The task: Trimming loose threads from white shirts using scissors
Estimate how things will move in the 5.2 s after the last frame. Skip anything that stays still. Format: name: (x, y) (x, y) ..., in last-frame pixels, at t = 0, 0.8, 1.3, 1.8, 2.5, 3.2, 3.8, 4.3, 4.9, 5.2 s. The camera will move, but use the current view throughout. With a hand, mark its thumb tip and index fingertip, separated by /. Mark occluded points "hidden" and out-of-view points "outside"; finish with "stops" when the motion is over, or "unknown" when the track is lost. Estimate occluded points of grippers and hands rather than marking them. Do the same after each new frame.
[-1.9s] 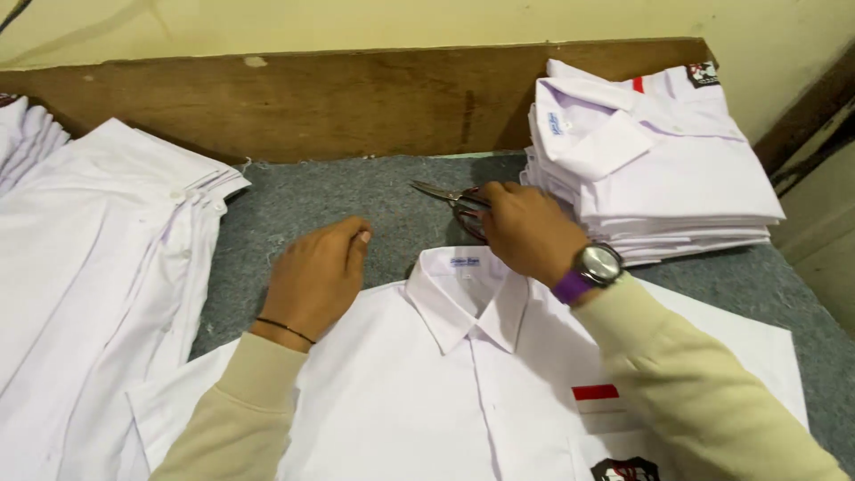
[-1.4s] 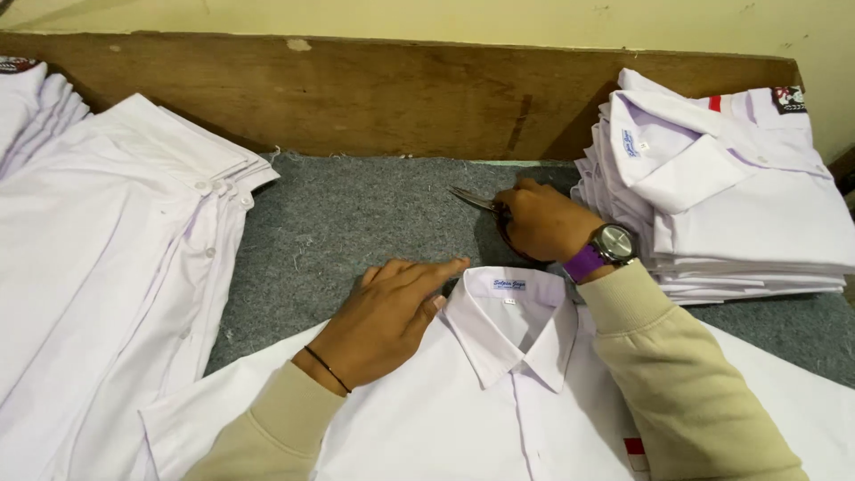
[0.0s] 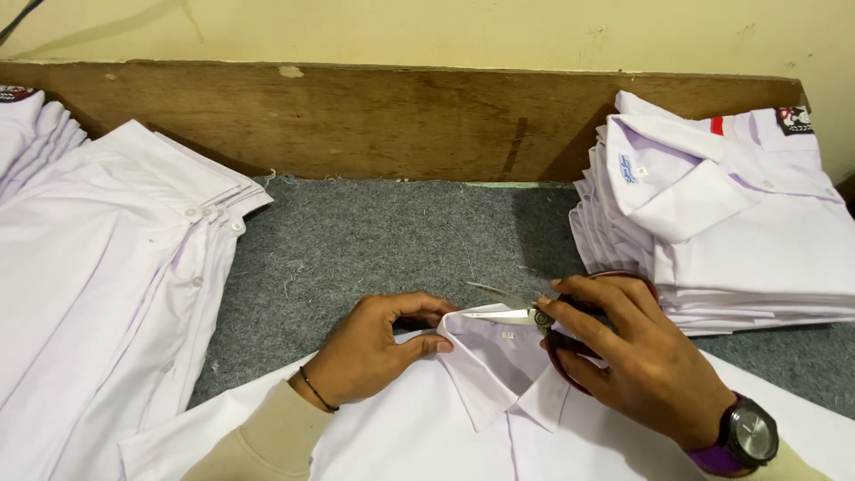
red-handled scissors: (548, 318) (580, 325) (581, 335) (580, 330) (573, 324) (546, 318) stops
white short-sleeved shirt with flag patch and badge: (512, 434) (516, 446) (513, 446) (513, 454) stops
left hand: (453, 343)/(460, 319) (489, 325)/(489, 344) (470, 336)/(487, 319) (465, 326)/(490, 320) (439, 311)/(459, 300) (373, 324)/(389, 332) (415, 350)/(416, 351) (381, 321)/(394, 315) (381, 313)/(394, 319) (409, 345)/(420, 340)
right hand: (552, 339)/(544, 302) (590, 352)/(586, 319) (600, 359)/(583, 327) (610, 349)/(579, 325) (596, 347)/(571, 317) (560, 346)/(551, 305) stops

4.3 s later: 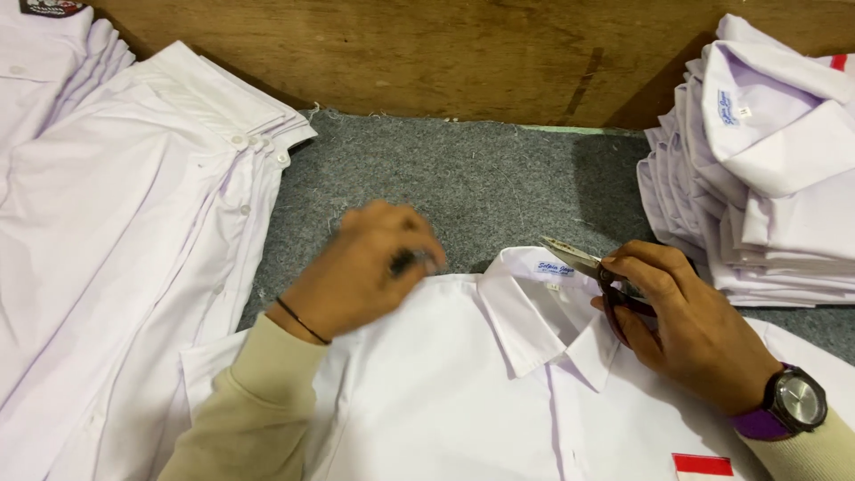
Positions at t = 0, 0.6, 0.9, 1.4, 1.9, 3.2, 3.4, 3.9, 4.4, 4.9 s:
red-handled scissors: (608, 277) (608, 276) (607, 273) (606, 276) (606, 276) (617, 274) (620, 274) (620, 269) (624, 271) (665, 262)
white short-sleeved shirt with flag patch and badge: (558, 414) (558, 414) (559, 413) (559, 415) (561, 418) (570, 412) (570, 412) (579, 419) (586, 423) (602, 420)
left hand: (427, 265)/(441, 261) (427, 258)/(439, 266) (454, 292)/(466, 288) (424, 260)/(443, 263) (470, 309)/(477, 310) (524, 338)/(556, 277) (534, 388)/(566, 327) (543, 371)/(577, 339) (573, 365)/(575, 345) (586, 343)/(588, 321)
right hand: (618, 306)/(613, 260) (614, 307)/(614, 262) (612, 306)/(614, 260) (615, 306)/(612, 264) (613, 305)/(612, 262) (625, 301)/(626, 259) (631, 298)/(633, 258) (627, 295)/(631, 255) (634, 293)/(638, 254) (673, 284)/(691, 248)

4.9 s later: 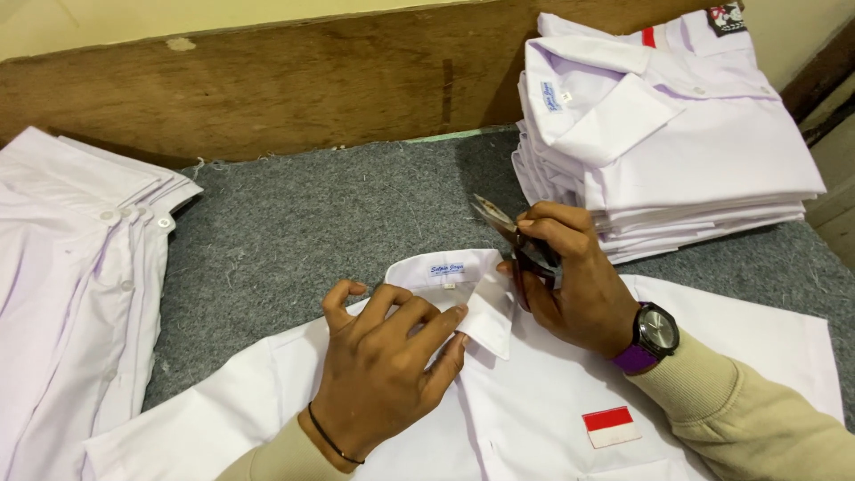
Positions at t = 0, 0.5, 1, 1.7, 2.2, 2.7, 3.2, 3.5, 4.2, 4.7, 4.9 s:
red-handled scissors: (521, 242) (518, 239) (517, 244) (512, 243) (553, 296) (532, 365) (523, 369) (517, 369) (514, 369) (520, 365) (532, 308)
white short-sleeved shirt with flag patch and badge: (478, 404) (480, 400) (477, 403) (474, 409) (470, 414) (466, 424) stops
left hand: (463, 333)/(463, 312) (460, 331)/(462, 324) (454, 331)/(460, 327) (457, 360)/(452, 336) (473, 362)/(460, 346) (461, 360)/(455, 340) (457, 360)/(454, 342) stops
right hand: (537, 259)/(532, 225) (526, 258)/(528, 224) (531, 259)/(527, 228) (517, 262)/(522, 230) (562, 337)/(559, 283) (546, 396)/(530, 353) (535, 392)/(522, 363) (532, 393)/(515, 366) (533, 399)/(513, 367) (540, 395)/(522, 362) (544, 345)/(533, 304)

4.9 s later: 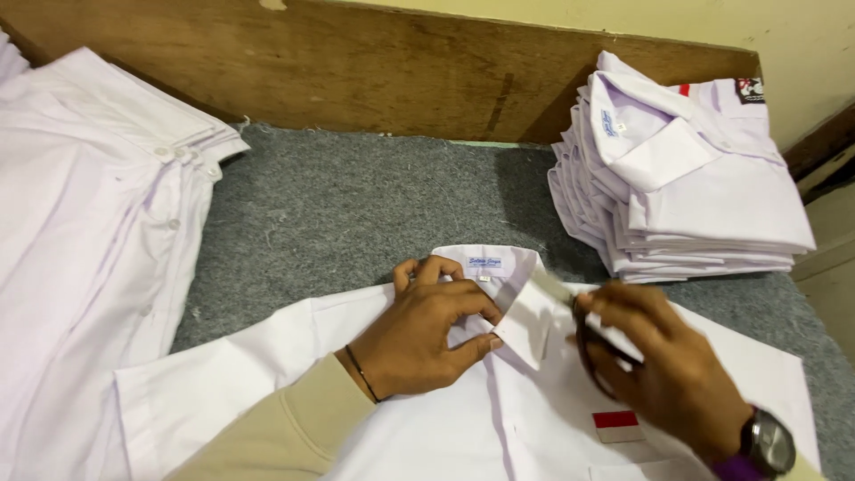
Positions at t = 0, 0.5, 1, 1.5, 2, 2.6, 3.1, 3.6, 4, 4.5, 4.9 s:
red-handled scissors: (580, 306) (487, 197) (504, 181) (490, 197) (491, 194) (490, 195) (494, 195) stops
white short-sleeved shirt with flag patch and badge: (502, 408) (502, 400) (508, 402) (508, 401) (508, 400) (506, 392) (506, 393) (512, 392) (506, 396) (498, 397) (505, 399)
left hand: (496, 346)/(495, 329) (495, 352)/(493, 329) (518, 360)/(488, 341) (510, 349)/(485, 346) (506, 360)/(491, 344) (494, 342)/(470, 332) (446, 277)/(447, 230) (453, 284)/(461, 250) (478, 304)/(479, 279) (476, 321)/(472, 312) (494, 339)/(479, 309)
right hand: (581, 342)/(582, 302) (488, 217)/(482, 186) (501, 206)/(502, 169) (507, 206)/(500, 191) (493, 220)/(484, 205) (509, 205)/(498, 192) (516, 200)/(504, 188) (496, 248)/(487, 234) (538, 284)/(513, 260) (515, 346)/(498, 313) (512, 340)/(505, 330)

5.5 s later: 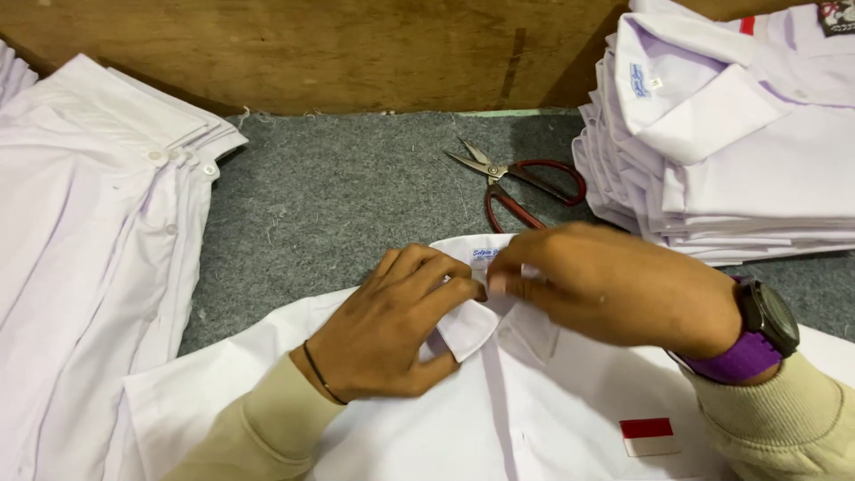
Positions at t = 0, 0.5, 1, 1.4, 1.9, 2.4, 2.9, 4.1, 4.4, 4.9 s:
white short-sleeved shirt with flag patch and badge: (508, 401) (510, 401) (507, 406) (505, 397) (505, 397) (505, 397) (507, 404) (478, 376) (481, 387) (487, 406)
left hand: (455, 342)/(479, 283) (405, 290)/(395, 289) (380, 298)/(357, 299) (380, 299)/(361, 301) (379, 298)/(359, 300) (379, 297)/(359, 299) (360, 301)/(339, 303) (187, 241)/(162, 242) unknown
right hand: (505, 288)/(508, 295) (567, 271)/(569, 273) (634, 285)/(639, 236) (641, 250)/(681, 138) (717, 92)/(715, 44) (712, 104)/(706, 58) (600, 288)/(594, 253) unknown

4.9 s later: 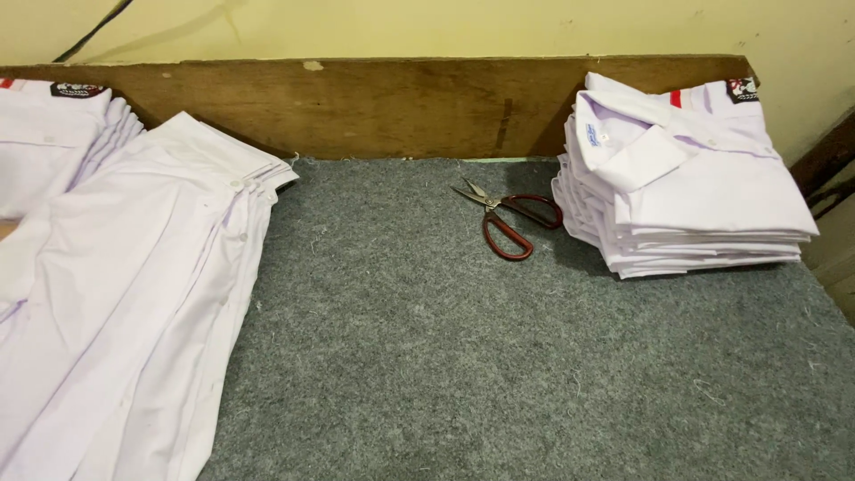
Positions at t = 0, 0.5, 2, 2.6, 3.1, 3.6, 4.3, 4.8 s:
red-handled scissors: (498, 208) (498, 208) (491, 177) (509, 197) (527, 262) (551, 335) stops
white short-sleeved shirt with flag patch and badge: (483, 364) (487, 381) (466, 333) (465, 337) (466, 324) stops

